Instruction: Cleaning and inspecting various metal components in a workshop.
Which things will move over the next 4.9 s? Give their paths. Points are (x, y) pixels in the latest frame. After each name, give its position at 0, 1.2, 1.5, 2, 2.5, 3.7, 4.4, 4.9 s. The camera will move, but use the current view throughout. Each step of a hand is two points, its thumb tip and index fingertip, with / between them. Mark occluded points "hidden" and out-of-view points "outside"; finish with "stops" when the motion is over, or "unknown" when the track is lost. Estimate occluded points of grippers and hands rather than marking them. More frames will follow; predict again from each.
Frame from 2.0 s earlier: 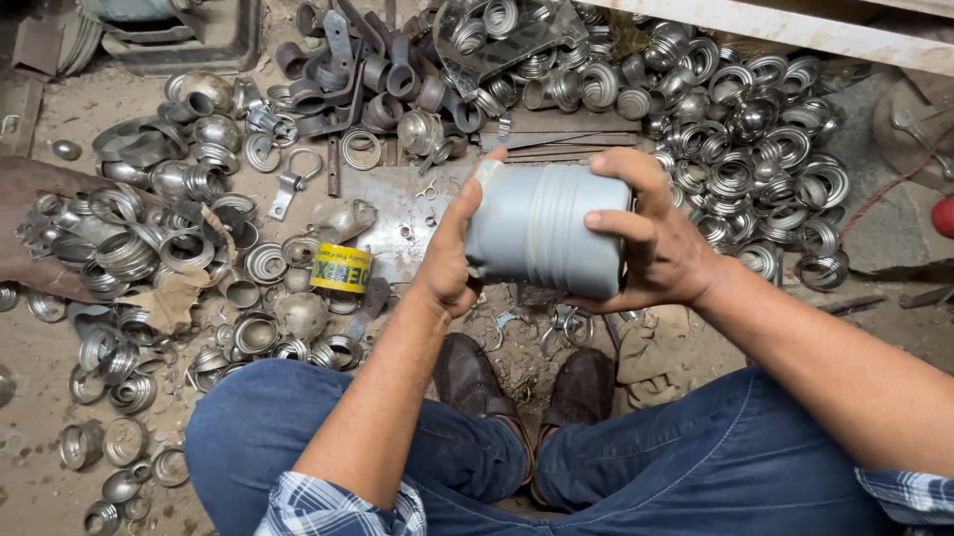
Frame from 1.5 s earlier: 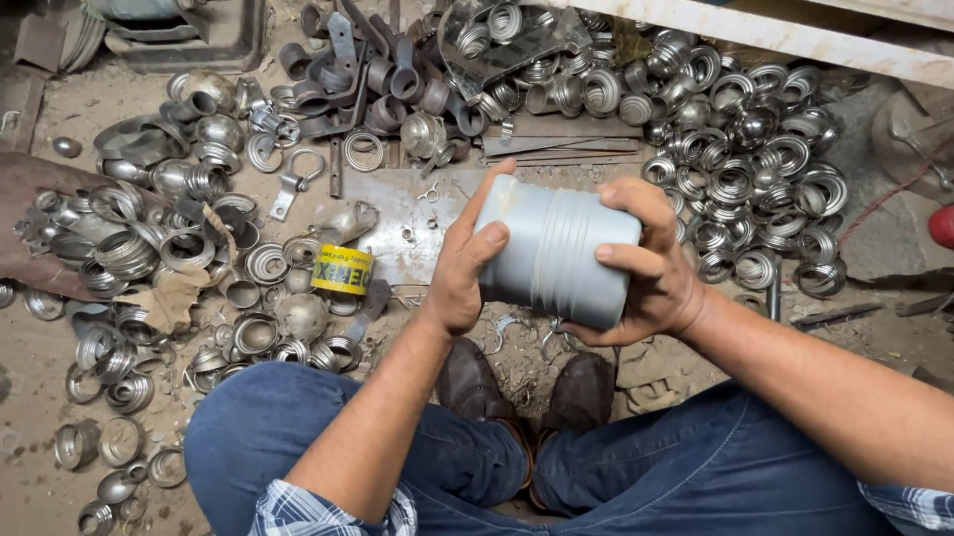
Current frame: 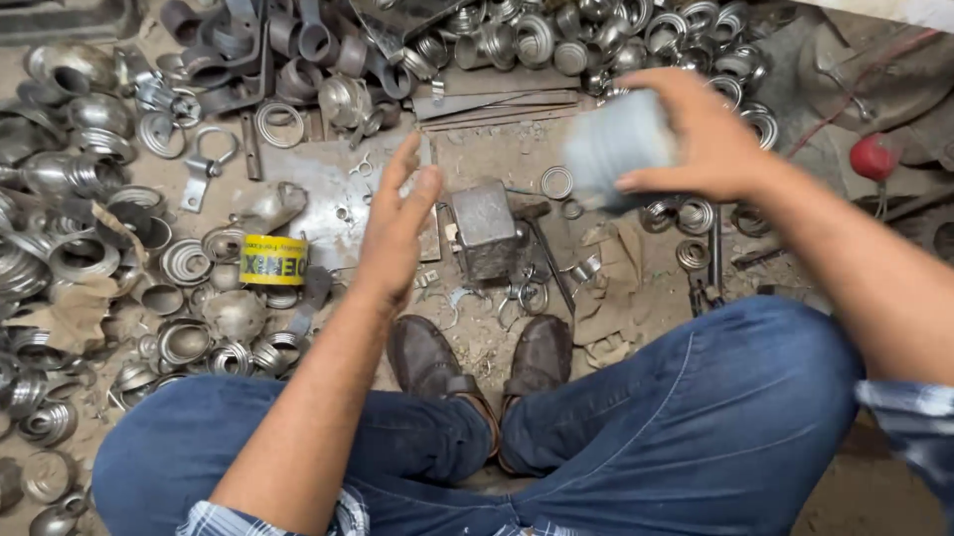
grey ribbed plastic pipe cap: (634, 144) (766, 302) (761, 298) (765, 308) stops
grey smooth plastic pipe piece: (586, 158) (726, 305) (732, 304) (725, 306) hidden hidden hidden hidden
yellow printed tape roll: (274, 261) (274, 261) (274, 261) (283, 270) (338, 164) (507, 218) (504, 226) (504, 231)
left hand: (428, 175)/(414, 137) (454, 207)/(430, 165) (255, 107)/(226, 70) (268, 294)/(275, 219) (372, 196)/(348, 149) (487, 263)/(443, 156) (516, 296)/(490, 177) (507, 298)/(459, 165)
right hand: (627, 187)/(626, 82) (771, 342)/(783, 293) (756, 316)/(761, 270) (580, 255)/(548, 177) (570, 270)/(540, 212) (553, 239)/(545, 206) (540, 274)/(520, 156) (554, 298)/(532, 121)

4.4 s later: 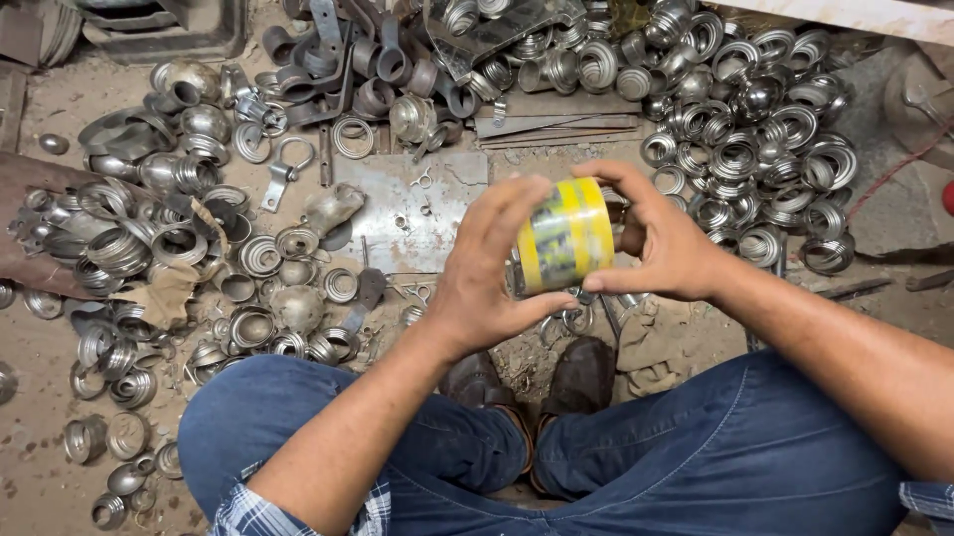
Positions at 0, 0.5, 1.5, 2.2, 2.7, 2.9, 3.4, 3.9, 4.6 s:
yellow printed tape roll: (563, 234) (566, 236) (569, 230) (560, 236) (571, 246) (571, 245) (913, 164) (928, 332) (888, 355)
left hand: (566, 306)/(552, 189) (558, 306)/(523, 177) (564, 321)/(512, 161) (558, 314)/(526, 175) (556, 311)/(531, 182) (556, 311)/(531, 183) (526, 265)/(489, 151) (516, 273)/(497, 167) (373, 251)/(372, 188)
right hand: (592, 285)/(580, 172) (604, 309)/(596, 139) (597, 297)/(603, 173) (594, 299)/(611, 163) (592, 309)/(616, 173) (594, 312)/(614, 174) (884, 211)/(883, 159) (897, 348)/outside (873, 367)/(932, 344)

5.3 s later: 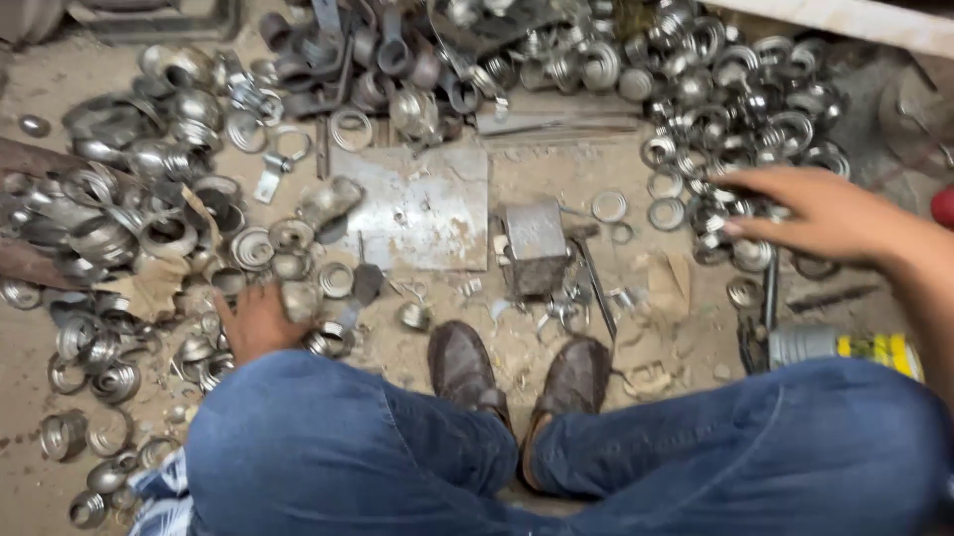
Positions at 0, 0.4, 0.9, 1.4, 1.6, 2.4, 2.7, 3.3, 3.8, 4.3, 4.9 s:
shiny steel ball finial: (295, 302) (323, 193) (573, 195) (580, 210) (566, 210) (625, 150) (621, 147) (538, 180) (568, 171) (592, 189) (555, 212)
dusty clear plastic wrapper: (298, 299) (322, 187) (572, 180) (579, 182) (559, 183) (485, 196) (392, 243) stops
beige cloth rag: (660, 286) (660, 286) (660, 286) (660, 286) (660, 286) (660, 286) (660, 286) (660, 286) (660, 286) (655, 277) (626, 175)
left hand: (323, 322)/(271, 277) (344, 214)/(308, 166) (540, 187)/(522, 167) (549, 175)/(568, 169) (518, 167)/(538, 165) (491, 190)/(485, 183) (501, 223)/(471, 197) (517, 168)/(534, 180) (531, 183)/(547, 168) (571, 230)/(547, 155) (542, 213)/(526, 186)
right hand: (724, 232)/(713, 176) (611, 259)/(587, 196) (581, 237)/(596, 172) (593, 221)/(581, 177) (581, 239)/(571, 169) (659, 166)/(648, 154) (657, 156)/(624, 165) (642, 209)/(645, 191) (646, 272)/(654, 261) (641, 251)/(652, 246) (619, 165)/(631, 121)

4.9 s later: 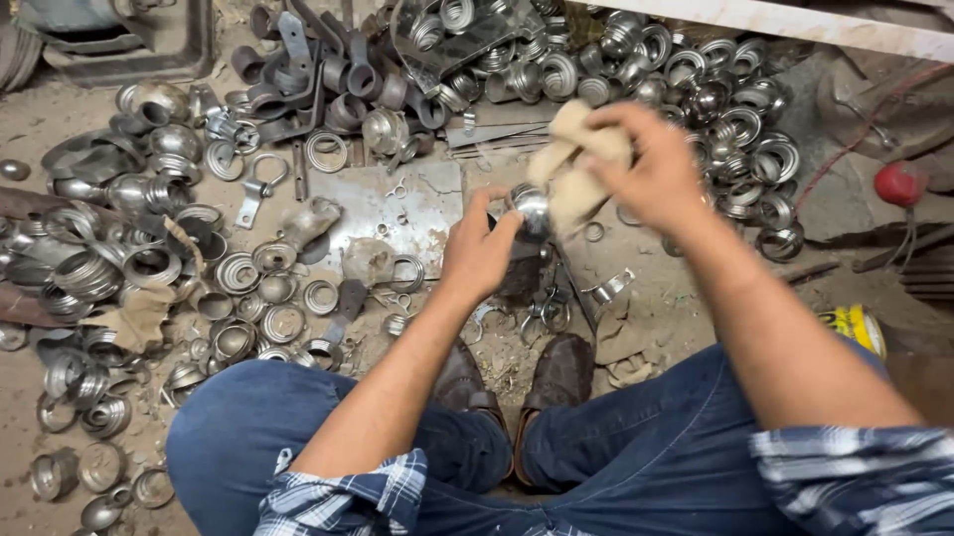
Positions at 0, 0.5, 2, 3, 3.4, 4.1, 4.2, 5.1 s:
shiny steel ball finial: (528, 210) (506, 193) (529, 205) (540, 231) (549, 160) (502, 191) (490, 181) (494, 210)
beige cloth rag: (578, 164) (541, 171) (562, 199) (576, 201) (575, 187) (566, 129) (540, 150) (537, 187)
left hand: (517, 214)/(501, 190) (489, 198)/(476, 175) (485, 191)/(494, 203) (493, 212)/(503, 223) (517, 205)/(500, 171) (545, 219)/(505, 159) (536, 204)/(498, 153) (515, 185)/(512, 180)
right hand: (585, 163)/(591, 122) (567, 158)/(550, 150) (580, 179)/(547, 182) (531, 190)/(512, 209) (592, 140)/(550, 143) (607, 117)/(596, 92) (575, 169)/(538, 151) (534, 216)/(537, 185)

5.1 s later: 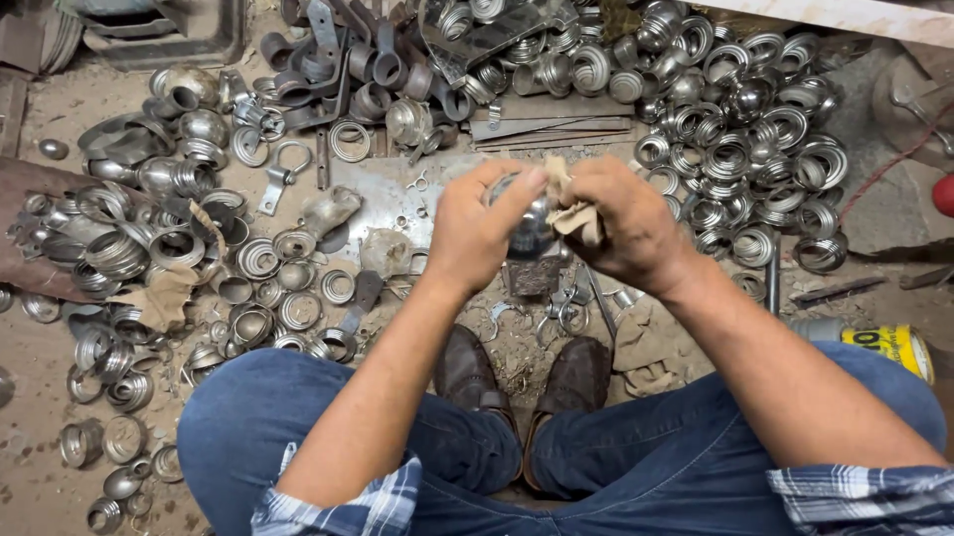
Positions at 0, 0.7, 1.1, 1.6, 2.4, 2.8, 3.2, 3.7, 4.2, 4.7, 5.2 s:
shiny steel ball finial: (520, 213) (520, 217) (502, 208) (506, 188) (734, 216) (729, 145) stops
dusty clear plastic wrapper: (386, 252) (386, 252) (386, 252) (386, 252) (382, 253) (380, 235) (328, 217) (215, 183) (10, 121) stops
beige cloth rag: (571, 205) (614, 175) (527, 144) (573, 165) (768, 231) (779, 193) (759, 241) (735, 220) (735, 222) (716, 209) (583, 283)
plastic-wrapped oval steel finial: (331, 211) (331, 211) (331, 211) (331, 211) (331, 211) (331, 211) (331, 211) (331, 211) (350, 210) (399, 189) (536, 221)
left hand: (544, 189)/(540, 182) (549, 233)/(531, 177) (473, 157)/(507, 162) (525, 185)/(497, 160) (425, 275)/(410, 252) (415, 270)/(393, 252) (383, 222)/(371, 216) (333, 267)/(323, 253) (347, 250)/(360, 218) (397, 191)/(388, 178) (510, 211)/(517, 211)
right hand: (561, 221)/(567, 190) (601, 172)/(603, 174) (555, 217)/(541, 191) (579, 189)/(577, 158) (743, 204)/(767, 195) (787, 152)/(829, 135) (741, 222)/(745, 201) (734, 226)/(736, 193) (747, 209)/(746, 191) (720, 188)/(713, 170) (562, 232)/(555, 168)

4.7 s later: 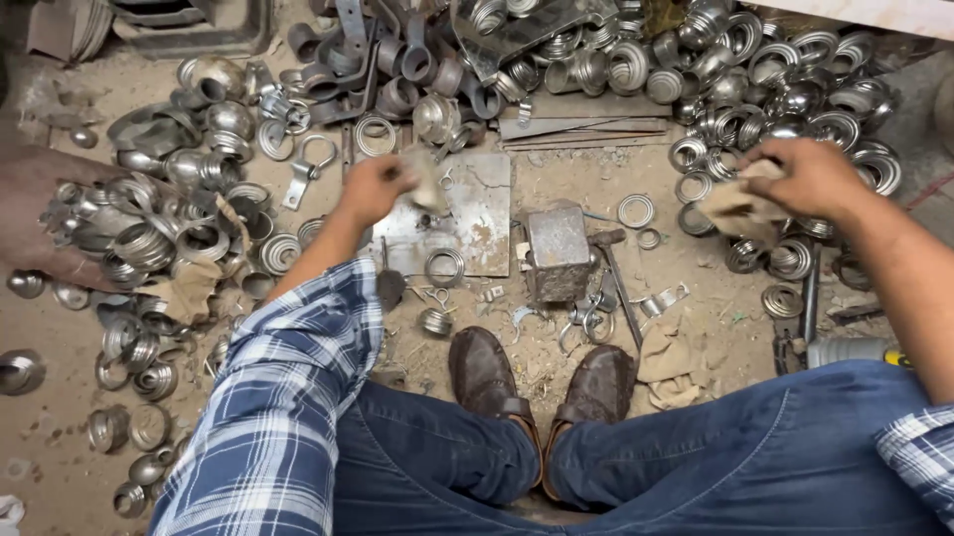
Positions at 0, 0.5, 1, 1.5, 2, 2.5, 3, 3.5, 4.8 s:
beige cloth rag: (742, 205) (604, 279) (586, 278) (610, 232) (619, 224) (604, 225) (609, 242) (583, 257) (798, 224)
plastic-wrapped oval steel finial: (422, 179) (569, 201) (545, 228) (545, 214) (561, 184) (551, 181) (566, 186) (554, 192) (836, 67)
left hand: (415, 180)/(406, 167) (531, 204)/(538, 203) (537, 262)/(525, 190) (511, 204)/(499, 198) (503, 194)/(518, 209) (482, 184)/(509, 195) (517, 214)/(533, 217) (492, 190)/(512, 180) (287, 224)/(269, 159)
right hand: (747, 184)/(741, 165) (585, 226)/(579, 159) (589, 199)/(558, 224) (585, 244)/(578, 208) (620, 164)/(595, 179) (596, 224)/(587, 160) (609, 203)/(571, 167) (597, 172)/(559, 211) (783, 179)/(801, 174)

